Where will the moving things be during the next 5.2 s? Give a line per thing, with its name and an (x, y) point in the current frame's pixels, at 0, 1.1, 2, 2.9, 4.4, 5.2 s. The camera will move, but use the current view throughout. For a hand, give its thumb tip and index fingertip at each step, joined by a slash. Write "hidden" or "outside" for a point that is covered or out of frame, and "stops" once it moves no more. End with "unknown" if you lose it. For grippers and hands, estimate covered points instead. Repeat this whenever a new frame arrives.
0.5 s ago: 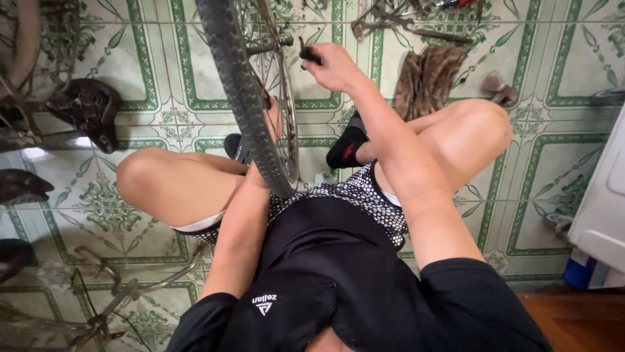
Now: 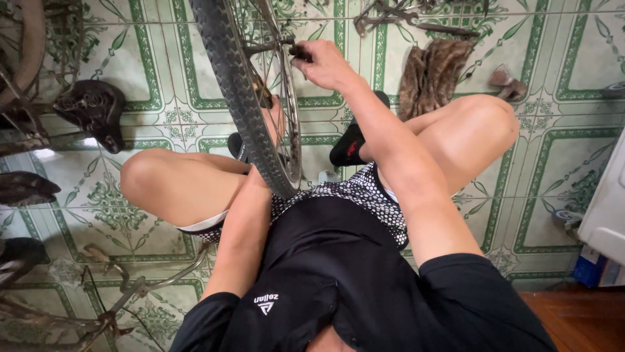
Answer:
bicycle wheel with knobby tire: (254, 83) (265, 82) (286, 84) (264, 83) (267, 89) (251, 85)
small dark open-end wrench: (302, 54) (317, 56) (306, 59) (293, 60) (317, 66) (318, 63)
left hand: (275, 113)/(275, 102) (259, 94)/(267, 88) (266, 92)/(272, 88) (267, 97)/(272, 95) (265, 97)/(267, 88) (268, 98)/(269, 93)
right hand: (294, 61)/(294, 54) (308, 58)/(317, 51) (306, 60)/(311, 52) (291, 63)/(294, 49) (314, 65)/(319, 55) (320, 69)/(324, 68)

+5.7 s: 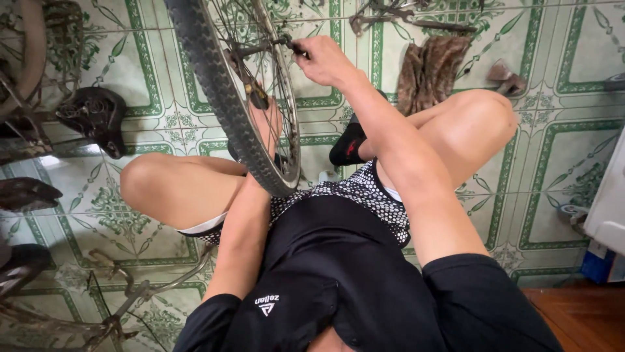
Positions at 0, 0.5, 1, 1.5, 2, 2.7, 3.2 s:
bicycle wheel with knobby tire: (244, 83) (252, 86) (263, 83) (281, 87) (301, 82) (262, 89) (258, 85)
small dark open-end wrench: (301, 52) (294, 42) (302, 33) (313, 58) (317, 63) (291, 67) (301, 48)
adjustable wrench with black and yellow handle: (251, 86) (261, 90) (257, 88) (254, 87) (269, 85) (267, 87) (265, 89)
left hand: (271, 101)/(263, 87) (275, 119)/(272, 105) (266, 105)/(264, 101) (254, 91)/(265, 88) (269, 95)/(276, 92) (267, 100)/(270, 90) (276, 112)/(276, 100)
right hand: (294, 56)/(291, 49) (294, 47)/(289, 37) (300, 40)/(297, 30) (304, 60)/(310, 51) (306, 61)/(308, 54) (287, 72)/(291, 52) (294, 50)/(294, 36)

